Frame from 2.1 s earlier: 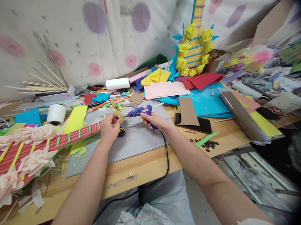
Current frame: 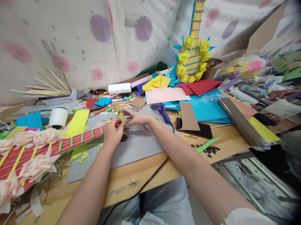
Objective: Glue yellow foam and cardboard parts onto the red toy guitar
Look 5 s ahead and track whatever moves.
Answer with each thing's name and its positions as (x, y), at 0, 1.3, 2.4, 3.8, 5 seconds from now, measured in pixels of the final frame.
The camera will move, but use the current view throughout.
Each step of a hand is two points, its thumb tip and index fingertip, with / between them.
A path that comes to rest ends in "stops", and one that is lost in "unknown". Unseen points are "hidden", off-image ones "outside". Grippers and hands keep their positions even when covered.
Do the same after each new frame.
right hand: (126, 128)/(118, 110) (126, 129)/(118, 117) (131, 127)/(130, 125) (130, 124)/(128, 122) (131, 122)/(130, 123)

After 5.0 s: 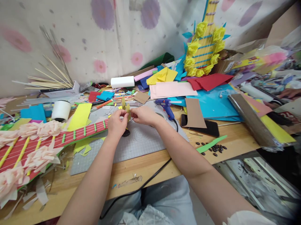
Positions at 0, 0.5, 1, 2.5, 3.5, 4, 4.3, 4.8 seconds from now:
blue hot glue gun: (166, 105) (166, 105) (166, 105) (166, 105) (166, 105) (166, 105) (165, 105) (147, 100)
left hand: (127, 114)/(127, 114) (118, 116)/(118, 114) (114, 115)/(115, 114) (124, 109)/(127, 111) (125, 111)/(128, 112) unknown
right hand: (134, 117)/(133, 118) (133, 121)/(133, 120) (131, 121)/(132, 121) (128, 113)/(122, 108) (127, 115)/(122, 110) (158, 119)/(164, 122) (161, 111)/(166, 109) (146, 102)/(147, 108)

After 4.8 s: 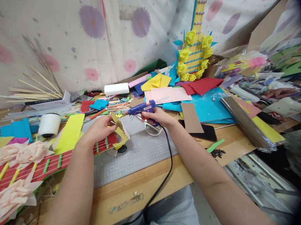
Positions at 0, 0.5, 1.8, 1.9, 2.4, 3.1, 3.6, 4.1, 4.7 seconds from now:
blue hot glue gun: (143, 109) (141, 114) (140, 114) (140, 115) (140, 115) (159, 107) (160, 110) stops
right hand: (143, 113)/(144, 117) (140, 118)/(143, 123) (139, 120)/(145, 124) (138, 120)/(145, 124) (139, 119)/(144, 124) (154, 111)/(156, 112) (158, 118)/(163, 113) (136, 135)/(131, 123) (126, 142)/(119, 125)

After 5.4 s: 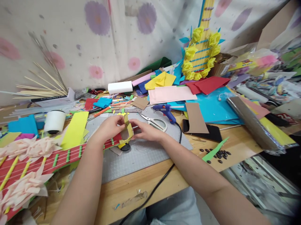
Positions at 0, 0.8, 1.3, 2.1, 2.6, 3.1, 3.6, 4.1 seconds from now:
red toy guitar with pink flowers and yellow foam head: (36, 166) (31, 167) (32, 167) (29, 170) (28, 171) (28, 171) (28, 173) (27, 179)
right hand: (131, 140)/(125, 125) (131, 141)/(126, 120) (131, 140)/(126, 120) (135, 126)/(130, 126) (131, 127)/(129, 125) (131, 127)/(131, 127) (133, 127)/(128, 121) (133, 129)/(128, 124)

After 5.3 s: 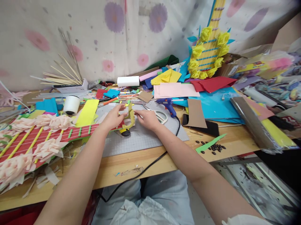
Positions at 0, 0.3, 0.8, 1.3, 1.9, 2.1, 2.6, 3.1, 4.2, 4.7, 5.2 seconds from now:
red toy guitar with pink flowers and yellow foam head: (56, 137) (55, 137) (51, 137) (42, 130) (47, 136) (45, 138) (47, 137) (48, 137) (44, 138) stops
black and yellow utility knife: (125, 132) (125, 132) (125, 132) (125, 132) (143, 104) (144, 108) (145, 109) (145, 108) (143, 109) (150, 113) (146, 117)
pale pink cardboard piece: hidden hidden hidden (101, 122) (101, 122) (99, 119) (94, 112) (89, 105) (133, 125) (133, 125) (103, 100)
left hand: (126, 112)/(127, 106) (124, 127)/(119, 108) (122, 123)/(118, 106) (114, 104)/(104, 88) (121, 118)/(115, 97) (123, 126)/(122, 109) (112, 118)/(106, 110) (88, 96)/(99, 96) (130, 126)/(132, 118) (133, 130)/(131, 122) (105, 106)/(103, 101)
right hand: (137, 115)/(133, 111) (141, 113)/(139, 112) (142, 112)/(141, 112) (130, 120)/(135, 116) (141, 112)/(143, 103) (143, 112)/(146, 105) (144, 110)/(147, 107) (134, 127)/(135, 116) (144, 116)/(147, 107) (152, 115)/(152, 113) (146, 121)/(149, 114)

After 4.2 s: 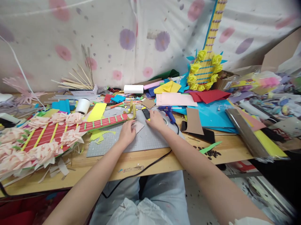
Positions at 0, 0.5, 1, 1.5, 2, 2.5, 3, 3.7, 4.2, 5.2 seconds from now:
black and yellow utility knife: (147, 114) (152, 118) (149, 121) stops
pale pink cardboard piece: (138, 127) (137, 127) (117, 103) (124, 106) (126, 108) (126, 111) (125, 111) (126, 111) (125, 111) (127, 113)
left hand: (134, 129)/(136, 122) (136, 132)/(135, 125) (115, 109)/(113, 105) (125, 112)/(123, 106) (116, 109)/(117, 111) (129, 121)/(124, 108) (130, 122)/(126, 108) (130, 120)/(125, 109) (128, 121)/(125, 109) (133, 121)/(128, 111)
right hand: (147, 120)/(150, 112) (155, 120)/(154, 118) (149, 125)/(151, 119) (128, 101)/(133, 96) (131, 105)/(134, 103) (131, 104)/(132, 103) (130, 103)/(131, 103) (132, 103)/(133, 104) (131, 104)/(130, 105) (133, 109)/(132, 108)

